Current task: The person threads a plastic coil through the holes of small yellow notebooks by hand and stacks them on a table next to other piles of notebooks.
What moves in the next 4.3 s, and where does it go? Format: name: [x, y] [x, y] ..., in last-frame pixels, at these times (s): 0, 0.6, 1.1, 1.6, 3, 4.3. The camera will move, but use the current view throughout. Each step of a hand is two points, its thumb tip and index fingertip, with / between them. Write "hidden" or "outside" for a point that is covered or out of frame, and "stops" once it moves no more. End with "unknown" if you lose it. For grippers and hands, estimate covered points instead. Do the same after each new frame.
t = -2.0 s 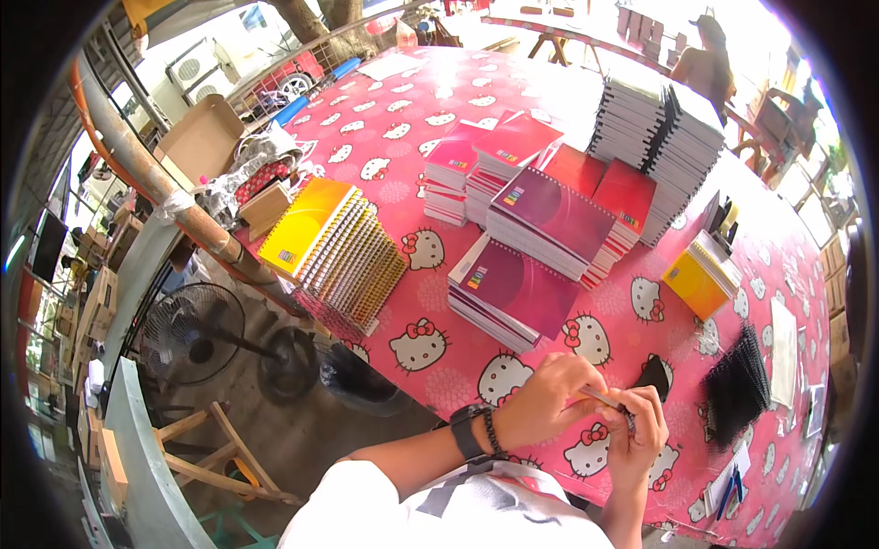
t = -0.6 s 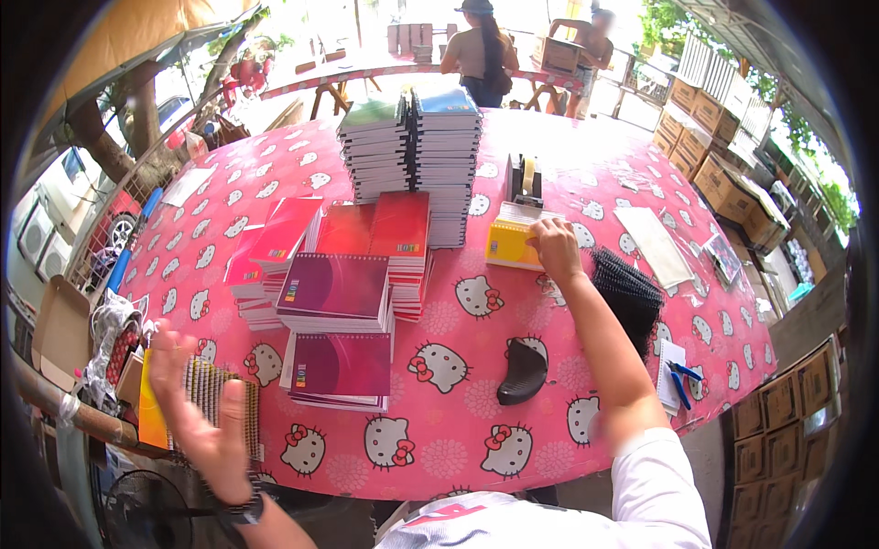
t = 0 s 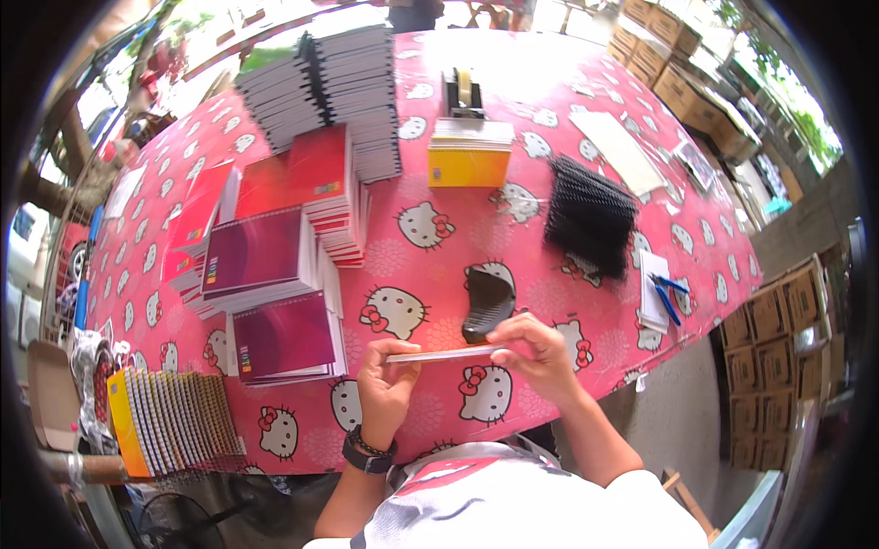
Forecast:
small yellow notebook: [446, 354] [437, 357] [434, 352] [435, 353] [430, 360] [441, 374]
black curved rubber pad: [488, 302] [488, 302] [488, 302] [488, 302] [485, 301] [498, 376]
black plastic coil: hidden [579, 261] [526, 339] [530, 345] [510, 376] [525, 393]
left hand: [425, 368]/[410, 346] [457, 365]/[469, 349] [453, 361]/[467, 345] [448, 365]/[469, 349] [487, 381]/[481, 364] [470, 382]/[445, 329]
right hand: [492, 354]/[494, 338] [555, 260]/[556, 254] [515, 347]/[503, 331] [511, 347]/[496, 342] [489, 344]/[475, 290] [523, 395]/[482, 374]

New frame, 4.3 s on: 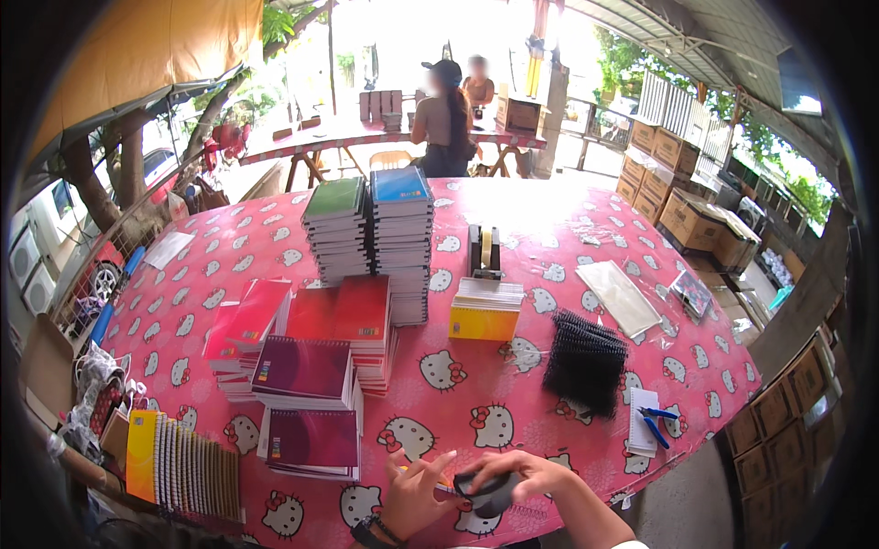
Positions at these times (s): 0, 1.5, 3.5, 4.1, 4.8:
small yellow notebook: [442, 490] [468, 482] [104, 453] [143, 451] [135, 435]
black curved rubber pad: [490, 491] [471, 446] [453, 451] stops
black plastic coil: [515, 509] [474, 477] [102, 419] [160, 467] [155, 440]
left hand: [467, 500]/[450, 454] [460, 479]/[433, 466] unknown
right hand: [510, 507]/[478, 491] [469, 473]/[471, 429] [493, 452]/[488, 440] [495, 451]/[490, 442] [485, 454]/[479, 448]

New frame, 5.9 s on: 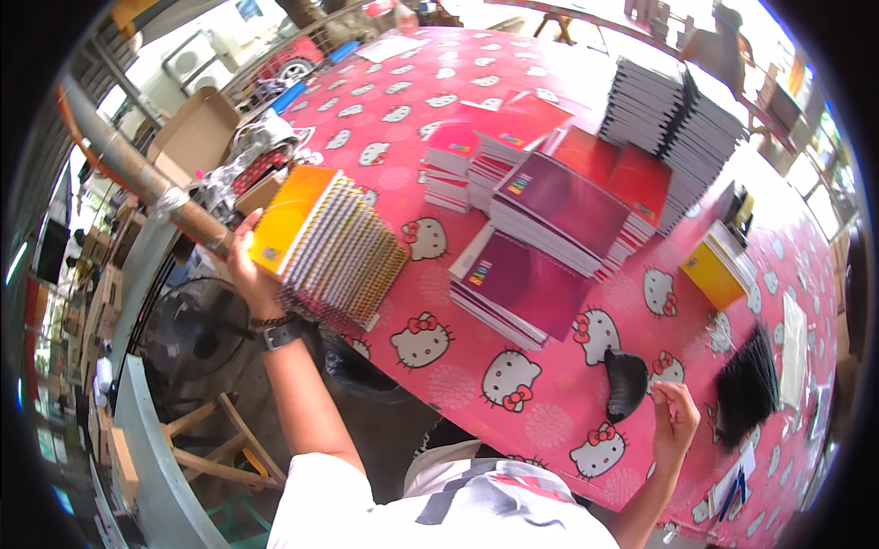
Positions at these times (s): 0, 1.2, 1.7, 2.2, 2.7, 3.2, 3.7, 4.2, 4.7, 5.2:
small yellow notebook: [713, 276] [596, 406] [588, 398] [589, 388] [588, 392] [589, 393] [595, 399] [593, 396] [592, 396] [585, 396]
black plastic coil: hidden hidden hidden hidden hidden [710, 428] [658, 442] [651, 439] [646, 443] [645, 447]
left hand: [250, 233]/[253, 212] [607, 413]/[635, 400] [593, 415]/[600, 413] [592, 401]/[605, 399] [590, 405]/[604, 401] [588, 405]/[607, 400] [605, 410]/[616, 403] [605, 410]/[613, 401] [603, 410]/[613, 401] [620, 443]/[632, 427]
right hand: [655, 396]/[656, 389] [623, 424]/[631, 414] [705, 405]/[729, 392] [722, 403]/[738, 388] [710, 417]/[723, 398] [712, 420]/[720, 415] [650, 444]/[656, 424] [652, 447]/[649, 425] [644, 449]/[643, 423] [633, 448]/[642, 416]

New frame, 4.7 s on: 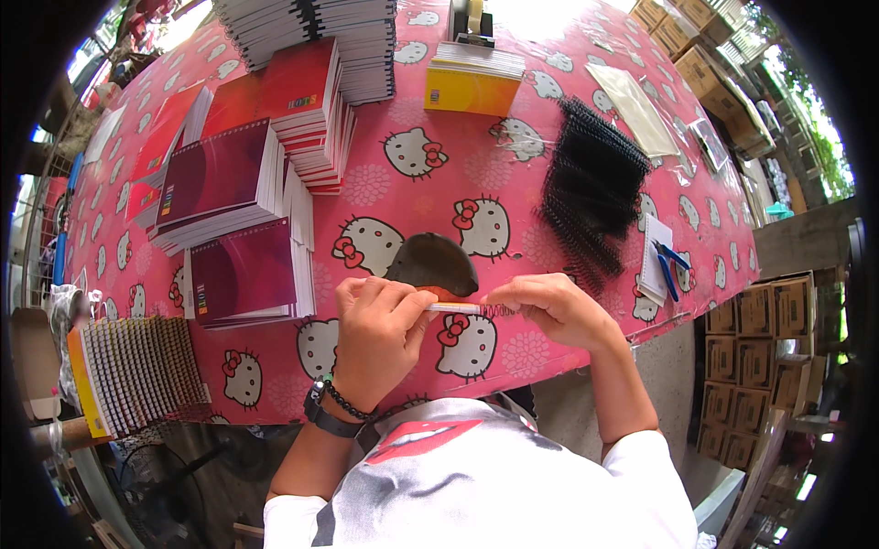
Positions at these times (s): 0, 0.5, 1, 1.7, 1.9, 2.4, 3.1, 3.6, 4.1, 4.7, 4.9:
small yellow notebook: [418, 303] [408, 308] [412, 306] [415, 297] [409, 294] [423, 315] [417, 298] [418, 299] [427, 303] [417, 325] [408, 322]
black curved rubber pad: [433, 264] [433, 264] [445, 243] [445, 242] [451, 243] [491, 342] [471, 298] [442, 289] [458, 263] [445, 246] [445, 246]
black plastic coil: [508, 309] [511, 314] [509, 350] [511, 351] [509, 340] [508, 350] [478, 309] [471, 314] [424, 289] [411, 300] [405, 299]
left hand: [430, 313]/[430, 300] [477, 330]/[473, 309] [477, 335]/[471, 312] [466, 338]/[469, 314] [466, 333]/[465, 305] [427, 325]/[416, 312] [418, 311]/[384, 270] [425, 310]/[391, 284] [427, 299]/[395, 277] [407, 311]/[397, 298] [408, 308]/[387, 287]
right hand: [514, 313]/[484, 296] [499, 324]/[479, 288] [456, 217]/[449, 204] [447, 275]/[442, 225] [445, 274]/[448, 229] [529, 359]/[483, 337] [528, 304]/[463, 299] [449, 300]/[431, 278] [434, 288]/[427, 238] [407, 319]/[420, 292] [416, 307]/[410, 288]

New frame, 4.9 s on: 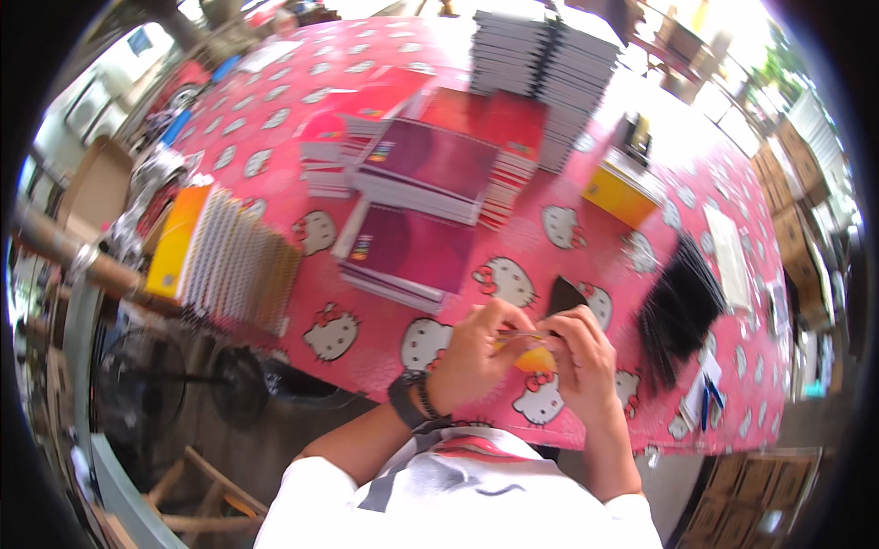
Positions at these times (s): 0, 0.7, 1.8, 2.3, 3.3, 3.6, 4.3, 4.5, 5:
small yellow notebook: [530, 351] [176, 217] [176, 236] stops
small yellow notebook: [618, 198] [618, 198] [617, 185] [538, 343] [522, 343] stops
black plastic coil: [533, 334] [200, 228] hidden hidden hidden hidden hidden hidden hidden
black plastic coil: hidden hidden hidden hidden [658, 344] [666, 339] [599, 375] [594, 375] [592, 378]
left hand: [529, 342]/[520, 319] [153, 188]/[148, 184] [268, 264]/[236, 210] [539, 356]/[549, 291] [535, 358]/[552, 352] stops
right hand: [541, 342]/[546, 326] [597, 329]/[596, 310] [637, 184]/[637, 185] [559, 372]/[566, 355] [646, 328]/[653, 324] [651, 329]/[661, 320] [579, 378]/[578, 362] [580, 374]/[577, 363] [572, 386]/[570, 364]

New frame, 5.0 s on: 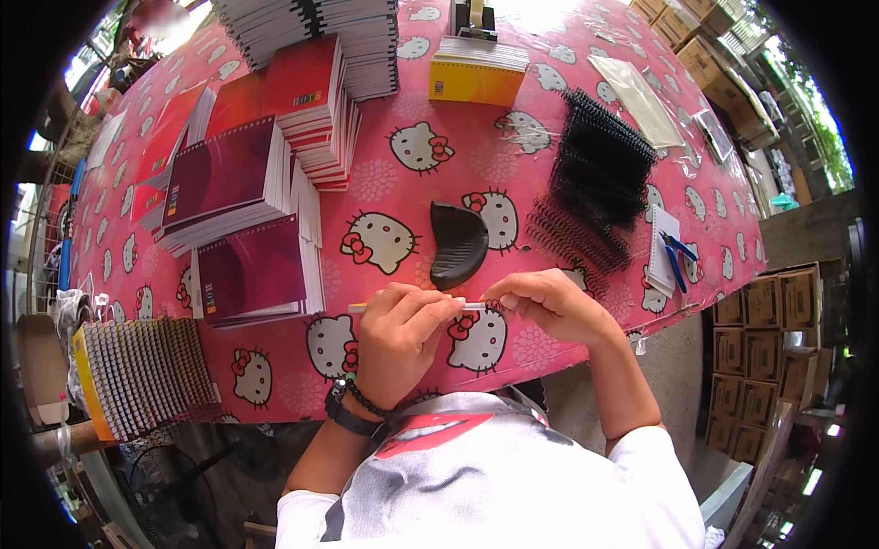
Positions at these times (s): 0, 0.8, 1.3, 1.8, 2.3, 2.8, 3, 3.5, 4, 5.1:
small yellow notebook: [418, 306] [408, 310] [409, 311] [436, 318] [436, 327] [422, 321] [426, 316] [428, 315] [446, 290] [439, 315]
black curved rubber pad: [457, 243] [456, 252] [480, 256] [498, 304] [493, 295] [474, 309] [472, 320] [452, 286] [476, 236] [476, 236]
black plastic coil: [519, 301] [520, 320] [520, 345] [509, 345] [495, 342] [480, 340] [487, 333] [464, 330] [449, 278] [435, 292]
left hand: [447, 313]/[457, 301] [480, 331]/[473, 312] [484, 336]/[472, 316] [455, 336]/[442, 324] [460, 338]/[447, 280] [424, 331]/[403, 293] [424, 326]/[402, 311] [429, 329]/[409, 311] [426, 286]/[422, 273] [423, 296]/[422, 284]
right hand: [501, 318]/[486, 297] [456, 281]/[439, 223] [483, 296]/[465, 237] [504, 335]/[481, 297] [490, 326]/[485, 280] [486, 338]/[460, 297] [488, 349]/[459, 308] [456, 322]/[444, 278] [455, 299]/[451, 271] [433, 310]/[437, 280]

